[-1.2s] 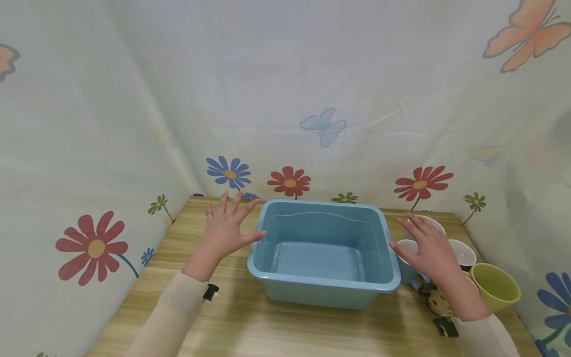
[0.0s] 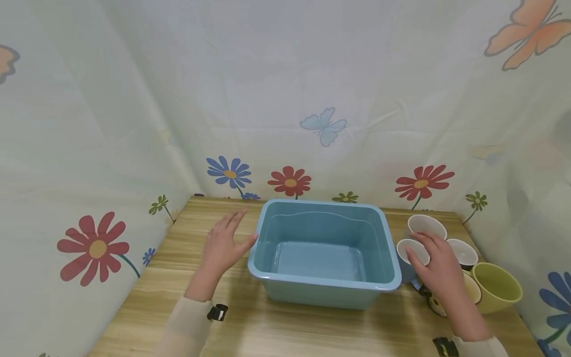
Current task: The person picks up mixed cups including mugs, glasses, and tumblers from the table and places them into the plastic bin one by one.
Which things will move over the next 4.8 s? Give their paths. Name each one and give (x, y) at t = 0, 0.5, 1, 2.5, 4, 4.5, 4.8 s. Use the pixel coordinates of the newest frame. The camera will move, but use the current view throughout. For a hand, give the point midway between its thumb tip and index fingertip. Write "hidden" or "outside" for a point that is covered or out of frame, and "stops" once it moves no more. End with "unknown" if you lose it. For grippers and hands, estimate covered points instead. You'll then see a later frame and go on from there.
left hand: (247, 221) (248, 226) (248, 231) (250, 237) stops
right hand: (400, 241) (407, 247) (415, 256) (433, 273) (440, 281) stops

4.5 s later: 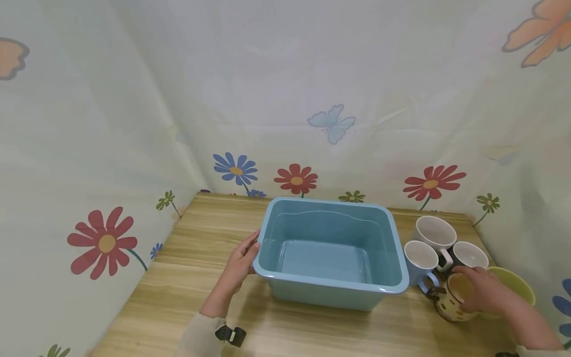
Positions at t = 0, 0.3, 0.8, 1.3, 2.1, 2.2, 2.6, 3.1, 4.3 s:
cream patterned mug with brown handle: (457, 297) (457, 298) (461, 300) (466, 298) (472, 277) (472, 273) (473, 260) (465, 246) (418, 215)
right hand: (448, 285) (448, 285) (452, 287) (457, 285) (462, 263) (464, 260) (465, 247) (455, 236) (409, 207)

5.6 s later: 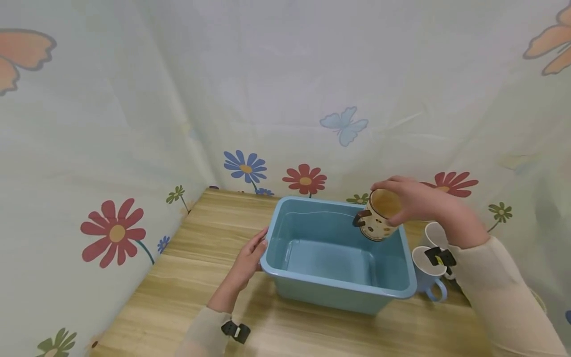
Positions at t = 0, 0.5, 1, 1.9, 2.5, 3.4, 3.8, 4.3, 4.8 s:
cream patterned mug with brown handle: (380, 215) (361, 217) (349, 217) (328, 224) (314, 229) (305, 235) (303, 237) stops
right hand: (369, 208) (351, 210) (341, 210) (320, 218) (306, 223) (296, 230) (293, 231) (290, 234) (288, 235)

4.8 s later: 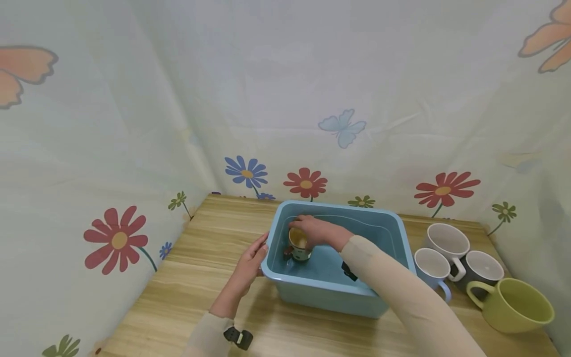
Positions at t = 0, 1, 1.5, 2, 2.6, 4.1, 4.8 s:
right hand: (289, 239) (286, 239) (285, 238) (288, 235) (297, 225) (329, 206) (355, 213)

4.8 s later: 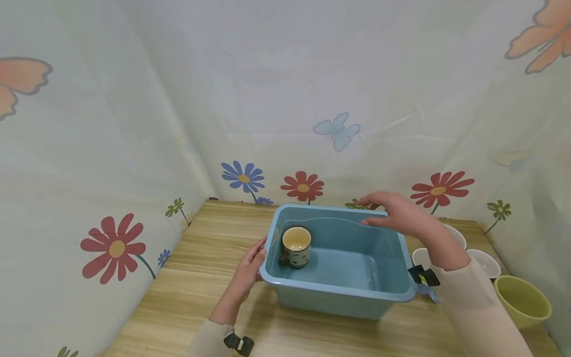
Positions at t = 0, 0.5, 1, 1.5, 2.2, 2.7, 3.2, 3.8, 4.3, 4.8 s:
right hand: (352, 215) (372, 222) (390, 232) (402, 249) (410, 257) (414, 259) (415, 259) (413, 258) stops

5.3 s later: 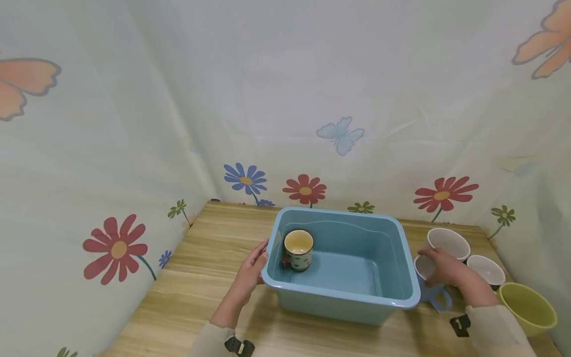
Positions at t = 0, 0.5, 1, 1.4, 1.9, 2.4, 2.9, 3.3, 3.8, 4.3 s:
light blue mug with white interior: (428, 277) (428, 278) (431, 280) (433, 279) (436, 271) (446, 263) (451, 250) (449, 240) (445, 229) (426, 223)
right hand: (413, 266) (413, 267) (417, 270) (420, 268) (424, 261) (438, 252) (444, 239) (444, 231) (438, 220) (416, 216)

